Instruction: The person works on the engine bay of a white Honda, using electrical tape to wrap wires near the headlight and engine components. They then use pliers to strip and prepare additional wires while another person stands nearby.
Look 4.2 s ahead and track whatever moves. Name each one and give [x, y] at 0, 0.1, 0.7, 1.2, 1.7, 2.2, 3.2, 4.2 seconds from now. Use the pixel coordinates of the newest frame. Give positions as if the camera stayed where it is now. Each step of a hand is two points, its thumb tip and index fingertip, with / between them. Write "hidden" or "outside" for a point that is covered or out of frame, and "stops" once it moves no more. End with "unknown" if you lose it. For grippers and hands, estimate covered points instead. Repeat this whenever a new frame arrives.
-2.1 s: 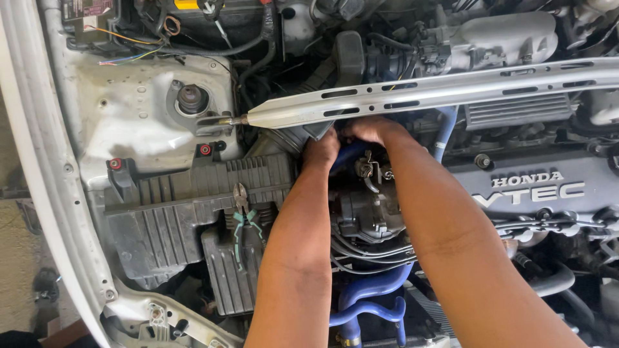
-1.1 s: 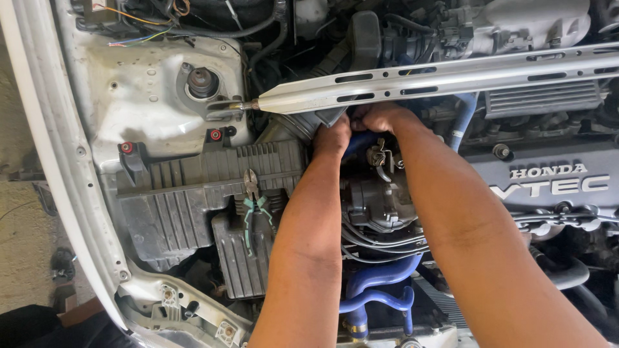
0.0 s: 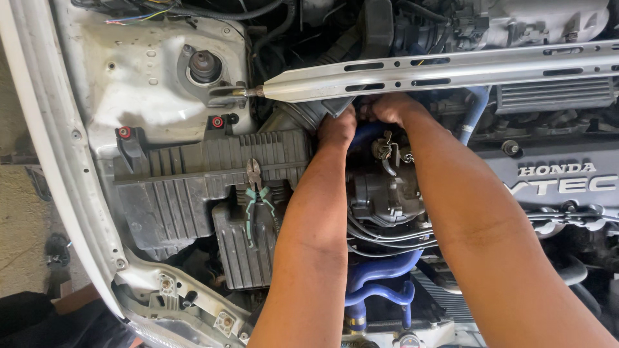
left hand: [348, 108]/[349, 109] [348, 108]/[349, 110] [348, 104]/[347, 106] [350, 108]/[350, 106] [348, 113]/[348, 111] [348, 116]/[354, 97] [348, 120]/[345, 116] [348, 108]/[348, 105]

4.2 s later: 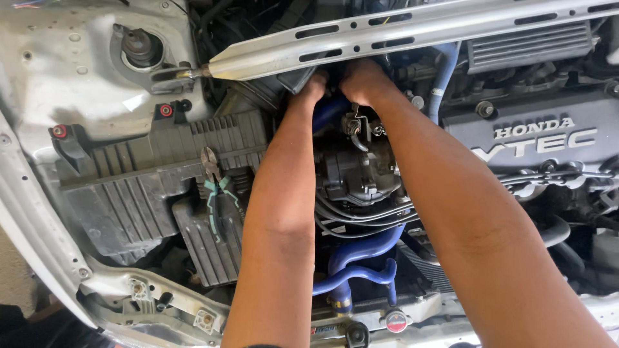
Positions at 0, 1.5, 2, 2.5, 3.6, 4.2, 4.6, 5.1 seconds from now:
left hand: [325, 73]/[325, 69] [327, 85]/[328, 87] [328, 69]/[328, 71] [328, 88]/[325, 84] [331, 80]/[332, 78] [329, 83]/[333, 79] [328, 75]/[331, 74] [319, 71]/[317, 75]
right hand: [346, 82]/[347, 79] [339, 71]/[336, 74] [340, 63]/[336, 66] [341, 62]/[333, 69] [337, 69]/[333, 67] [340, 72]/[331, 72] [340, 69]/[331, 72] [339, 72]/[331, 77]

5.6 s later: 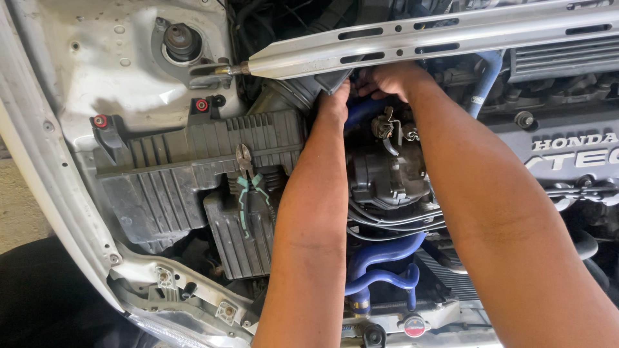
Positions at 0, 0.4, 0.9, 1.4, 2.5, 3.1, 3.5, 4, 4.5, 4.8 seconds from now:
left hand: [347, 74]/[342, 70] [353, 73]/[349, 71] [352, 75]/[355, 75] [355, 75]/[355, 76] [349, 75]/[349, 75] [349, 75]/[352, 76] [348, 75]/[349, 75] [349, 75]/[350, 77] stops
right hand: [365, 70]/[359, 78] [370, 72]/[361, 79] [371, 71]/[363, 77] [366, 88]/[365, 91] [369, 73]/[364, 83] [360, 92]/[363, 86] [373, 76]/[364, 86] [368, 85]/[369, 87] [368, 86]/[369, 83] [376, 74]/[371, 74]

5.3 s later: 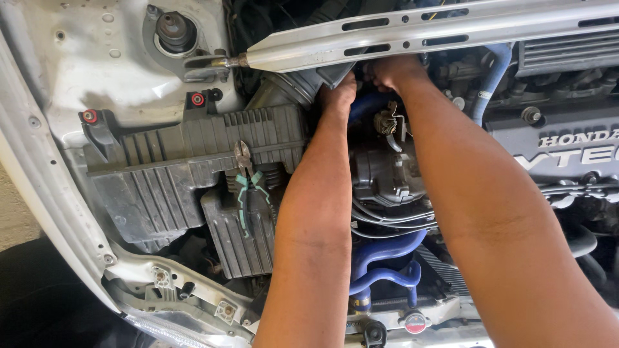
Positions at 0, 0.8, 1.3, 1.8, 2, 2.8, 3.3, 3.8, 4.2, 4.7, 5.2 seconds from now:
left hand: [347, 71]/[346, 75] [344, 69]/[342, 67] [348, 64]/[351, 68] [347, 67]/[345, 65] [348, 69]/[345, 66] [351, 64]/[347, 65] [352, 60]/[346, 59] [351, 63]/[345, 60] [345, 67]/[343, 65] [353, 64]/[347, 66] [347, 63]/[346, 59]
right hand: [370, 65]/[368, 71] [367, 74]/[364, 75] [363, 80]/[359, 77] [371, 67]/[369, 65] [376, 66]/[371, 69] [367, 72]/[373, 69] [387, 58]/[387, 59] [363, 79]/[368, 70] [376, 67]/[375, 71] [374, 70]/[369, 75] [362, 68]/[360, 68]

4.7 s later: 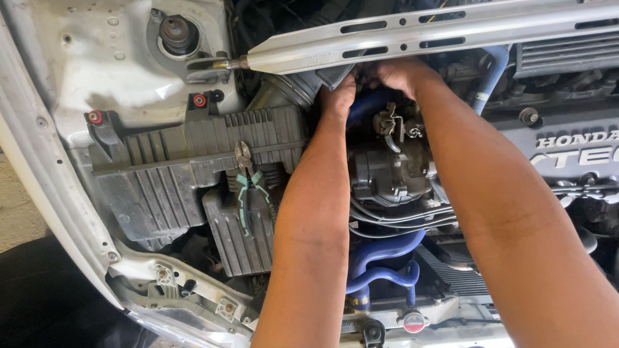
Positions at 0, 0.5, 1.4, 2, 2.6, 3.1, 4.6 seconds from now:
right hand: [374, 71]/[369, 77] [362, 69]/[360, 69] [366, 71]/[368, 69] [365, 69]/[367, 71] [371, 64]/[364, 64] [372, 60]/[365, 56] [380, 68]/[381, 71]

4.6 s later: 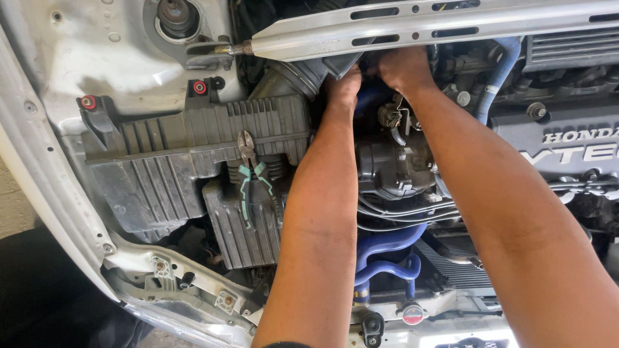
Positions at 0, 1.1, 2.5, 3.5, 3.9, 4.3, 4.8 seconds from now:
left hand: [354, 65]/[350, 59] [360, 74]/[359, 71] [355, 60]/[350, 56] [353, 65]/[346, 62] [353, 62]/[349, 60] [353, 58]/[349, 55] [347, 64]/[345, 62]
right hand: [384, 63]/[385, 65] [370, 64]/[383, 53] [359, 79]/[358, 61] [372, 61]/[377, 42] [391, 58]/[391, 57] [386, 51]/[391, 46] [376, 62]/[378, 54]

